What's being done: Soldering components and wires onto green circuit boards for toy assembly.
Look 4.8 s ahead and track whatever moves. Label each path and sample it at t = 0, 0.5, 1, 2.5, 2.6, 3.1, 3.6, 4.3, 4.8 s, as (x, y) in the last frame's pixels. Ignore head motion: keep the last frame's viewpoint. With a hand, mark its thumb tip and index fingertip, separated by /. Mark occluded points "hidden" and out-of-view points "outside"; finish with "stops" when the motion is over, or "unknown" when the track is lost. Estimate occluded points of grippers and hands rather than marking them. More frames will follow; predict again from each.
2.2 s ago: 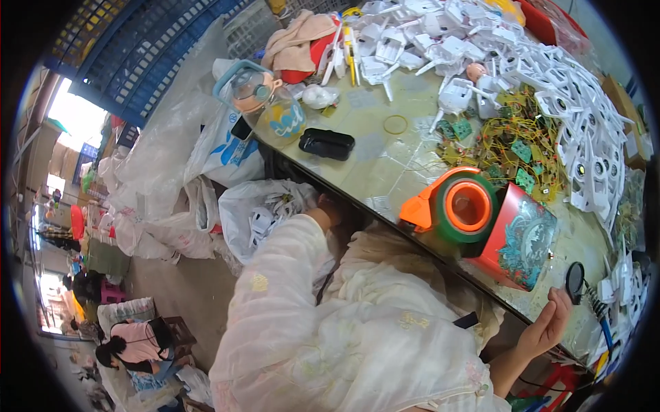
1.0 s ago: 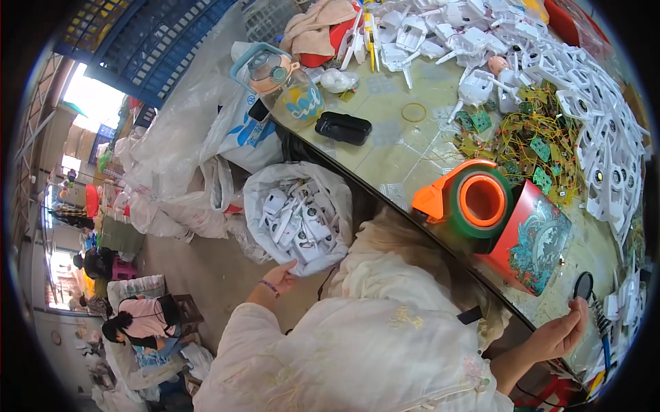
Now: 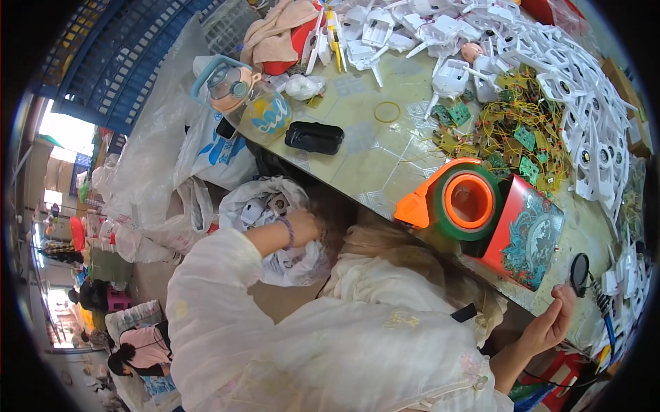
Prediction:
white plastic bag of toy casings: (270, 229) (282, 232) (285, 230) (293, 223) stops
white toy back casing with antenna: hidden hidden hidden (468, 184) (471, 212) (473, 223) stops
white toy front casing with speaker: hidden hidden hidden hidden hidden (601, 173) (597, 193) (540, 263) (554, 272)
green circuit board with yellow wires: (460, 112) (460, 112) (460, 112) (460, 112) (460, 112) (460, 112) (456, 113) (459, 111) (509, 204)
left hand: (308, 242)/(310, 240) (283, 191)/(285, 182) (256, 173)/(253, 172) (409, 84)/(411, 92) (436, 116)/(434, 125) (452, 145)/(453, 127) (444, 119)/(446, 107) (452, 113)/(440, 105) (483, 213)/(505, 213)
right hand: (558, 303)/(556, 292) (569, 295)/(568, 284) (560, 293)/(559, 284) (533, 272)/(536, 269) (542, 262)/(545, 257) (586, 180)/(594, 176) (602, 207)/(599, 200) (539, 289)/(552, 270) (521, 284)/(535, 279)

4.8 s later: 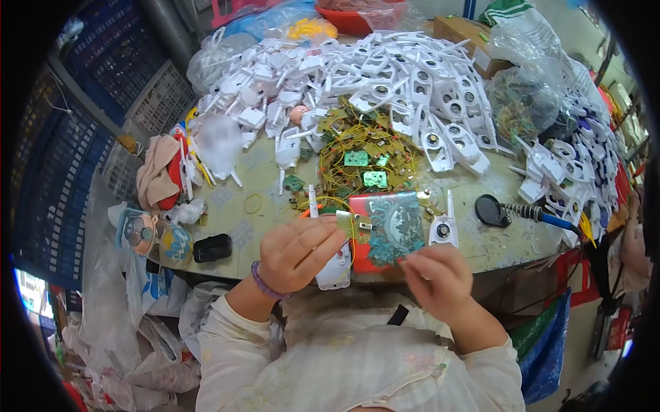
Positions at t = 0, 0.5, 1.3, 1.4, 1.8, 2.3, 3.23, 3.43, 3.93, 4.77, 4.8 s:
green circuit board with yellow wires: (346, 222) (375, 230) (391, 213) (388, 221) (384, 220) (381, 224) (377, 225) (377, 225) (381, 225) (385, 230) (384, 231)
blue and black soldering iron: (547, 217) (547, 217) (547, 217) (547, 217) (547, 217) (547, 217) (547, 217) (547, 217) (547, 217) (592, 249) (593, 256)
left hand: (333, 241)/(339, 232) (361, 246)/(351, 204) (359, 243)/(351, 231) (357, 245)/(352, 233) (356, 247)/(356, 240) (356, 250)/(354, 242) (362, 250)/(359, 245) (362, 249)/(361, 244) (362, 243)/(362, 236) (366, 251)/(369, 244) (367, 252)/(370, 244)
right hand: (409, 267)/(409, 257) (393, 229)/(394, 216) (402, 207)/(401, 198) (399, 214)/(398, 205) (386, 239)/(382, 227) (380, 254)/(380, 242) (382, 258)/(385, 249) (385, 258)/(389, 247) (374, 284)/(382, 277) (610, 248)/(606, 244) (608, 256)/(607, 255)

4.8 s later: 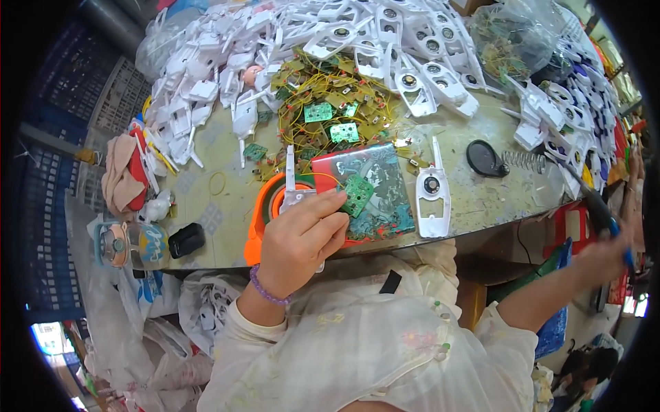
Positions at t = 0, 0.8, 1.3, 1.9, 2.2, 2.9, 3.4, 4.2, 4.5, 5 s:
green circuit board with yellow wires: (356, 196) (351, 195) (352, 196) hidden hidden (349, 194) (348, 192) (347, 193) (337, 210) (337, 213)
blue and black soldering iron: (600, 214) (437, 268) (428, 266) (420, 275) (421, 276) (455, 265) (462, 265) (450, 230) (448, 240) (433, 268)
right hand: (615, 216)/(614, 214) (465, 313)/(463, 285) (457, 313)/(455, 286) (432, 324)/(440, 299) (429, 327)/(439, 304) (479, 316)/(477, 288) (489, 312)/(487, 283) (480, 267)/(480, 237) (487, 283)/(481, 250) (473, 315)/(468, 280)

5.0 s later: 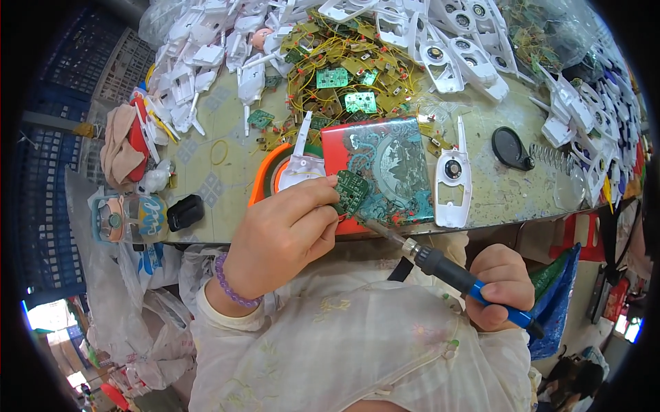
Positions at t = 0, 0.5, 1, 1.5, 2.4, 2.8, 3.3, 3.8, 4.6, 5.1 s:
white toy back casing with antenna: (302, 172) (302, 172) (302, 172) (302, 172) (302, 172) (302, 172) (302, 172) (302, 172) (304, 204) (298, 207)
green circuit board with yellow wires: (350, 193) (352, 192) (353, 192) (354, 193) (353, 192) (353, 192) (353, 192) (337, 193) (307, 177) (305, 190)
blue and black soldering iron: (456, 276) (435, 283) (424, 289) (424, 290) (424, 290) (429, 290) (455, 280) (583, 232) (590, 176) (590, 176)
right hand: (487, 330)/(487, 289) (455, 342)/(464, 299) (437, 345)/(452, 313) (434, 345)/(450, 318) (433, 345)/(448, 317) (437, 349)/(456, 317) (472, 342)/(481, 304) (596, 267)/(591, 249) (571, 211)/(570, 211) (338, 236)/(305, 115)

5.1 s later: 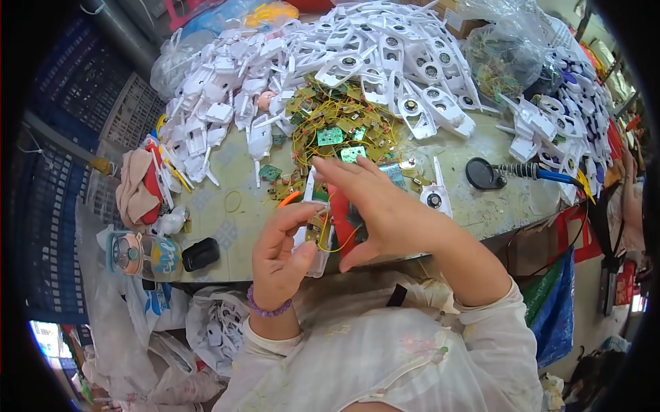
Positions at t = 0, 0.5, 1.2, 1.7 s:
white toy back casing with antenna: (312, 239) (312, 240) (316, 234) (313, 211)
left hand: (308, 247)/(304, 205) (304, 241)/(296, 199) (315, 237)/(308, 200) (333, 233)/(337, 219)
right hand: (345, 261)/(317, 166) (352, 238)/(346, 230) (344, 223)/(346, 216) (344, 228)/(350, 221)

